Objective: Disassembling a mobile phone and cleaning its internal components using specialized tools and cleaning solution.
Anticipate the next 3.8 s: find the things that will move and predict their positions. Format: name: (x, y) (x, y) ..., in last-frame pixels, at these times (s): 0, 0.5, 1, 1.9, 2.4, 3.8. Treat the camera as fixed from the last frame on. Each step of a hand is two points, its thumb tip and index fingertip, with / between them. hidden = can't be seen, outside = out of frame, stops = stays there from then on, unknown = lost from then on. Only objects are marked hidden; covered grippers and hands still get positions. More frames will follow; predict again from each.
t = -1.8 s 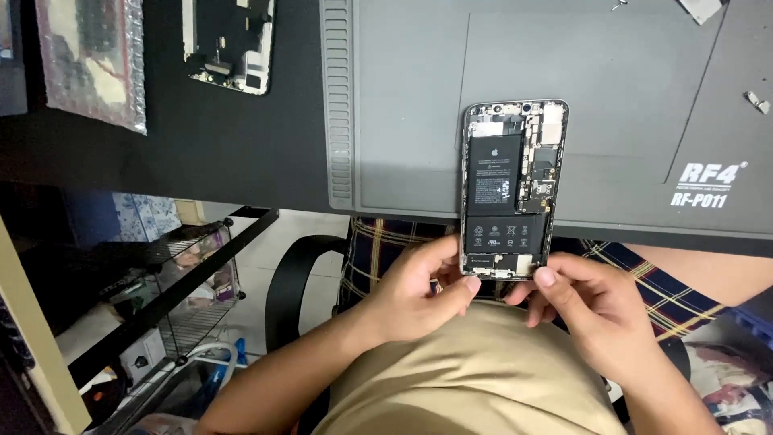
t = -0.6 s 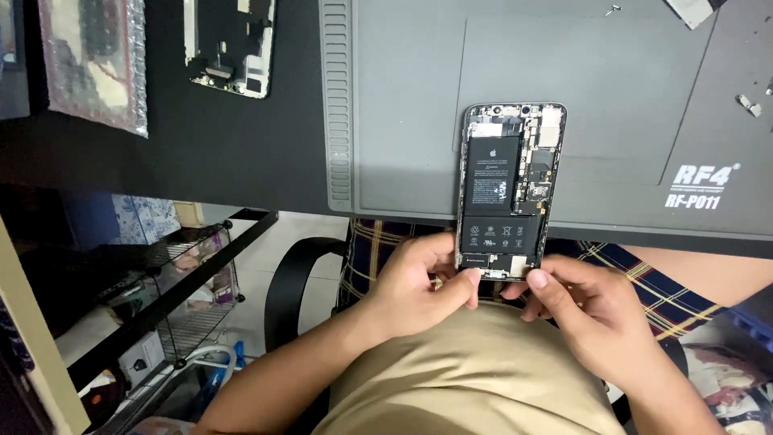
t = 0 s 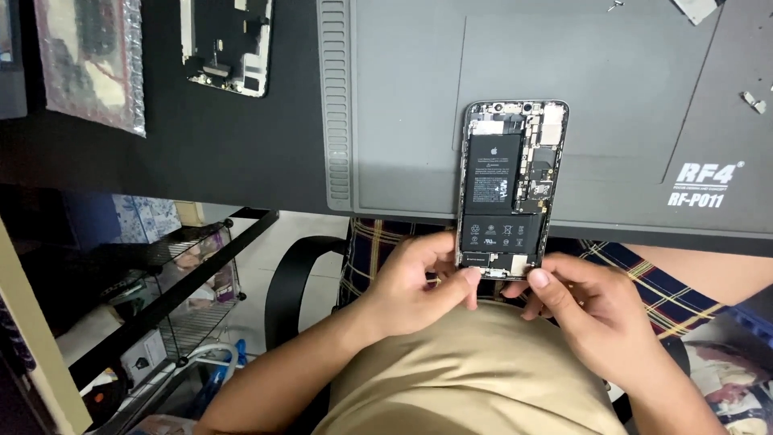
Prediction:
opened phone body with battery: (511, 191) (511, 190) (511, 190) (514, 200) (516, 225) (509, 221)
left hand: (477, 271)/(479, 278) (479, 272)/(476, 285) (483, 271)/(485, 274) (488, 243)/(489, 266) (487, 260)/(471, 287) (487, 264)/(482, 276)
right hand: (534, 276)/(513, 294) (534, 275)/(519, 299) (533, 274)/(514, 296) (529, 269)/(515, 291) (521, 295)/(510, 312) (569, 312)/(552, 302)

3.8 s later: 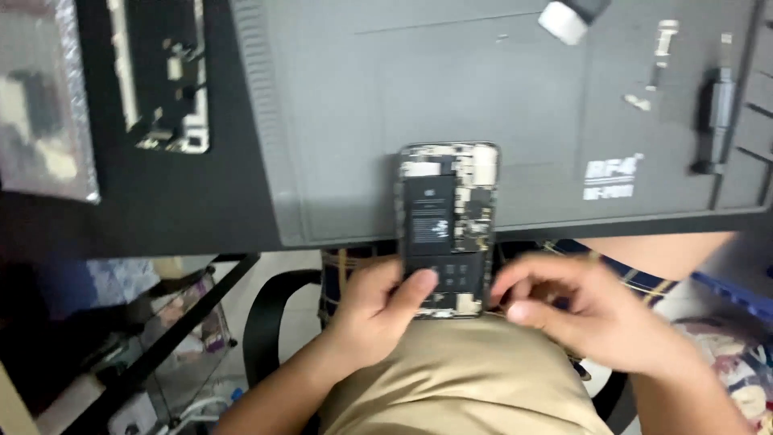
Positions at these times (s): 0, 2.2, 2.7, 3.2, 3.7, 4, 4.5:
opened phone body with battery: (446, 231) (423, 199) (423, 184) (415, 183) (394, 179) (386, 174) (389, 174)
black pry tool with flat metal blade: (574, 14) (574, 14) (577, 2) (544, 83) (475, 149) (460, 161) (450, 167)
left hand: (428, 273)/(432, 285) (356, 246)/(370, 191) (366, 169)/(401, 150) (414, 244)/(359, 136) (398, 232)/(355, 154) (381, 229)/(355, 160) (377, 217)/(357, 165)
right hand: (511, 307)/(499, 300) (761, 75)/outside (574, 35)/outside (517, 101)/(540, 54) (458, 150)/(444, 125) (447, 157)/(424, 130) (441, 155)/(420, 136)

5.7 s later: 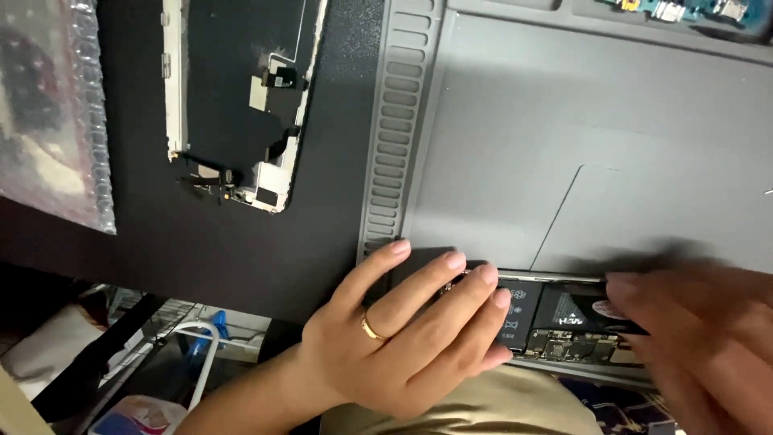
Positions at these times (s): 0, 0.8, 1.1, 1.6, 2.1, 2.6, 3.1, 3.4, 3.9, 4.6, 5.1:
opened phone body with battery: (550, 317) (557, 324) (559, 326) (558, 338) (558, 343) (553, 348) (548, 345) (541, 337) (537, 322) stops
black pry tool with flat metal blade: (598, 303) (604, 293) (602, 287) (603, 314) (590, 311) (589, 312) (589, 304) (595, 306) (597, 305) (594, 306) (587, 307)
left hand: (509, 362)/(504, 297) (511, 356)/(503, 299) (510, 361)/(504, 302) (514, 367)/(503, 304) (507, 380)/(486, 315) (501, 394)/(490, 316) (500, 395)/(491, 315) (483, 396)/(489, 311) (478, 378)/(487, 306) (486, 372)/(492, 302) (484, 377)/(484, 301)
right hand: (643, 343)/(615, 275) (628, 309)/(618, 266) (619, 294)/(618, 255) (656, 315)/(623, 306) (623, 303)/(617, 301) (618, 312)/(610, 298) (625, 322)/(611, 297) (630, 327)/(615, 299) (628, 350)/(613, 295) (622, 333)/(610, 290) (619, 326)/(606, 292)

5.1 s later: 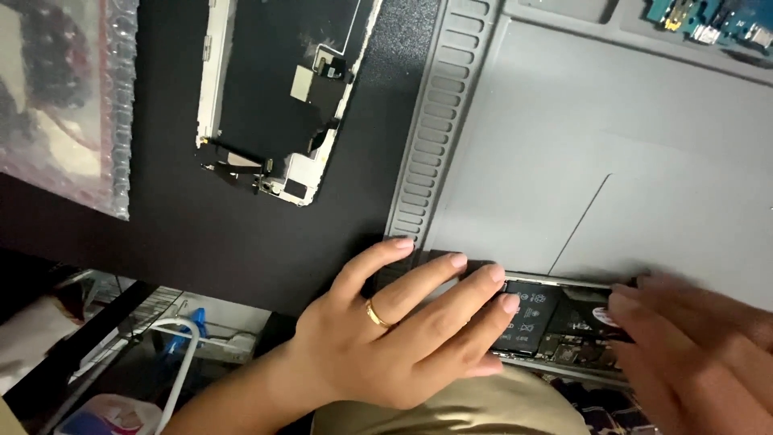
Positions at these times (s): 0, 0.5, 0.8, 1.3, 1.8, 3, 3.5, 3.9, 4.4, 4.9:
opened phone body with battery: (563, 321) (562, 321) (562, 319) (563, 319) (568, 325) (589, 332) (608, 362) (596, 379) (581, 338) (583, 342)
black pry tool with flat metal blade: (598, 311) (596, 310) (606, 305) (604, 290) (593, 287) outside stops
blue solution bottle with nozzle: hidden hidden hidden hidden hidden hidden hidden outside outside (752, 396)
left hand: (507, 375)/(505, 302) (507, 375)/(506, 301) (506, 372)/(506, 297) (506, 372)/(507, 299) (512, 379)/(511, 302) (550, 372)/(588, 314) (580, 400)/(621, 332) (528, 414)/(575, 336) (572, 391)/(664, 319) (601, 406)/(646, 294)
right hand: (626, 330)/(615, 297) (619, 327)/(609, 300) (625, 311)/(613, 275) (606, 298)/(619, 244) (605, 292)/(611, 233) unknown

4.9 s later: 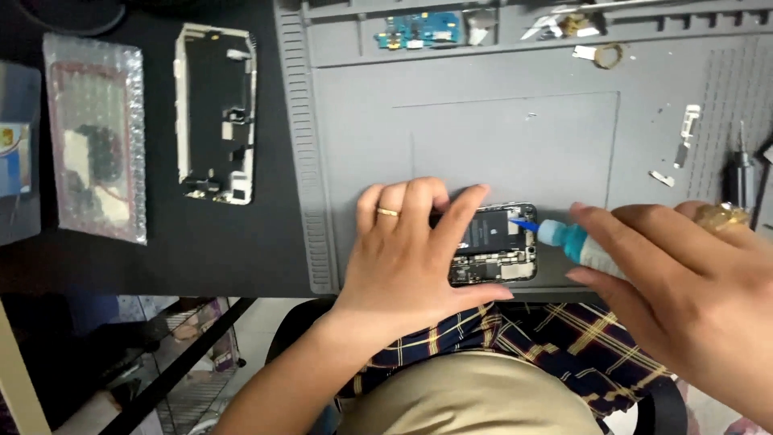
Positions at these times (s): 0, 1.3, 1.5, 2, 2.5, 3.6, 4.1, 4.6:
opened phone body with battery: (465, 247) (480, 287) (482, 286) (472, 248) (446, 246) (440, 259) stops
blue solution bottle with nozzle: (588, 248) (614, 303) (615, 298) (691, 258) (662, 278) (563, 259) (559, 254) (554, 256)
left hand: (508, 301)/(476, 193) (515, 349)/(485, 228) (516, 347)/(487, 229) (502, 308)/(471, 197) (418, 301)/(379, 218) (423, 298)/(380, 227) (422, 306)/(383, 230) (420, 307)/(383, 230)
right hand: (580, 281)/(581, 213) (614, 355)/(619, 252) (614, 353)/(623, 248) (673, 286)/(683, 215) (645, 311)/(650, 236) (559, 304)/(555, 217) (548, 288)/(553, 208) (547, 293)/(546, 213)

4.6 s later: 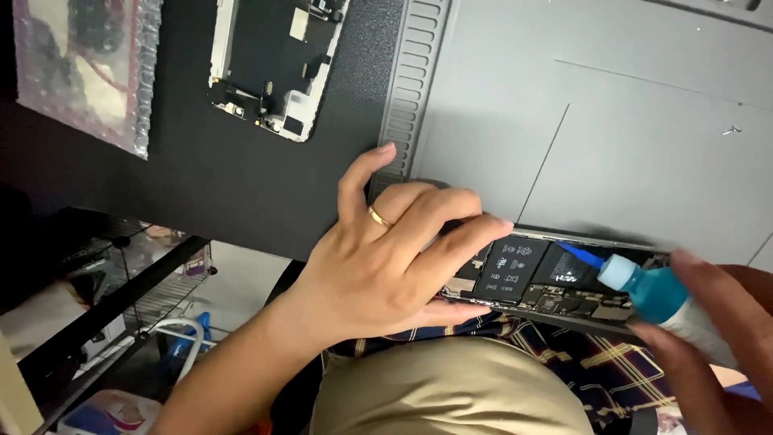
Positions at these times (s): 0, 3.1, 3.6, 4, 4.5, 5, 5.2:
opened phone body with battery: (551, 275) (560, 275) (592, 280) (591, 280) (574, 275) stops
black pry tool with flat metal blade: hidden outside outside outside (648, 253) (635, 255) (632, 253)
left hand: (485, 313)/(490, 228) (511, 319)/(514, 221) (532, 328)/(526, 222) (534, 326)/(518, 224) (532, 317)/(514, 227) (532, 324)/(512, 230) (528, 330)/(513, 230)
right hand: (643, 338)/(677, 249) outside unknown

